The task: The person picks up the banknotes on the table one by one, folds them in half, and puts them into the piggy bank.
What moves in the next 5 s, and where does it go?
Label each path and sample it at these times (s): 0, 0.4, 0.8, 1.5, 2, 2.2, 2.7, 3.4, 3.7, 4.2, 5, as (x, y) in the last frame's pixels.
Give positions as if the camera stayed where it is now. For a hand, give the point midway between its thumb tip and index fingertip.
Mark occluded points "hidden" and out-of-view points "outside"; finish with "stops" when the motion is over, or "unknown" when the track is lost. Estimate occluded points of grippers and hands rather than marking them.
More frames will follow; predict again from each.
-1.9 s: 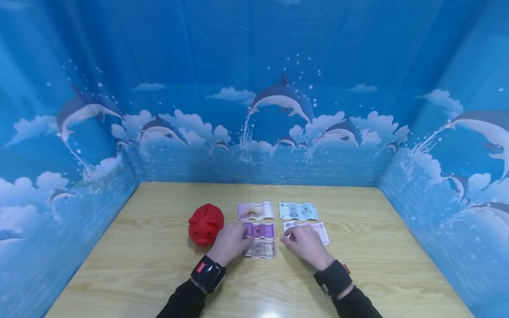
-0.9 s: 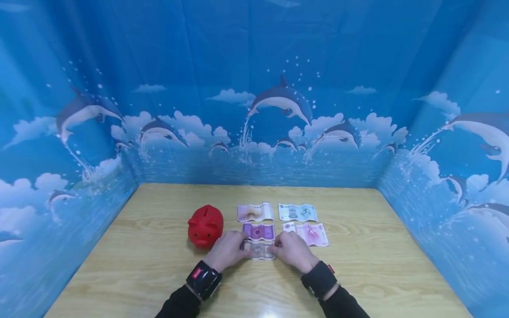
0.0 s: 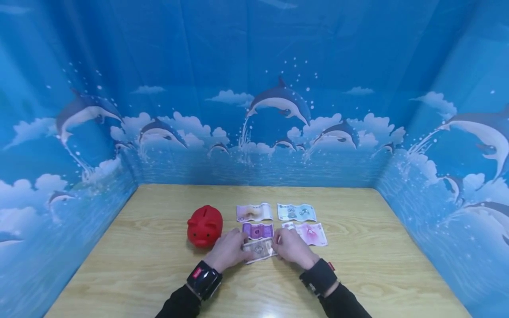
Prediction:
gray-brown banknote: (259, 250) (261, 239) (261, 232) (261, 230) (260, 222) (260, 220) (263, 218) stops
left hand: (250, 251) (251, 245) (253, 235) (251, 231) (252, 222) (253, 219) (256, 216) stops
right hand: (272, 247) (272, 238) (272, 229) (269, 225) (267, 220) (268, 218) (271, 217) (273, 215) (272, 215) (271, 215) (267, 217)

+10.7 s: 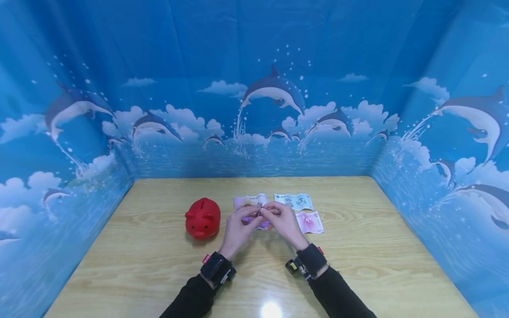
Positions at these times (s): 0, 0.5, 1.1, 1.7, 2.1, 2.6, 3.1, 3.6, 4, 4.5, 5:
left hand: (262, 212) (261, 212) (260, 213) (259, 213) (260, 214) (257, 213) (261, 213) (261, 213) (246, 211) (233, 208) (220, 206)

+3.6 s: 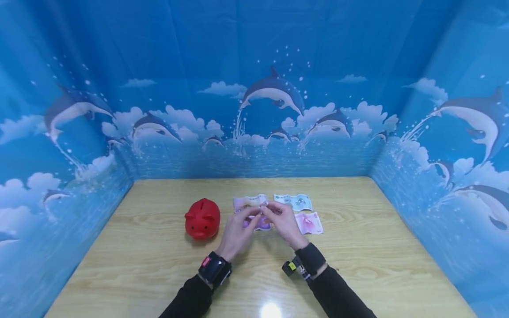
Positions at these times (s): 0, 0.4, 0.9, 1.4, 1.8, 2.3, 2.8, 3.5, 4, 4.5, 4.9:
gray-brown banknote: (262, 207) (262, 207) (260, 207) (254, 207) (246, 208) (238, 209) (229, 205) (211, 202) (207, 200) stops
left hand: (260, 213) (245, 211) (232, 209) (220, 207) (209, 208) (201, 211) stops
right hand: (259, 208) (259, 209) (256, 210) (251, 210) (243, 210) (233, 210) (224, 206) (207, 202) (204, 199) (202, 199) (200, 199)

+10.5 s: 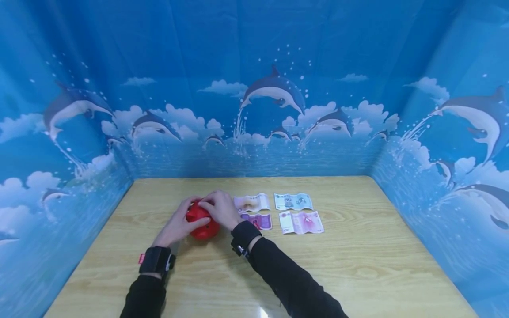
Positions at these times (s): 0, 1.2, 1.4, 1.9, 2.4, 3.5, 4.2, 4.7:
left hand: (202, 208) (203, 208) (203, 208) (203, 209) (200, 209) (211, 211) (225, 213) (240, 223)
right hand: (198, 203) (200, 205) (202, 204) (214, 202) (234, 204) (261, 216) (259, 222) (258, 224)

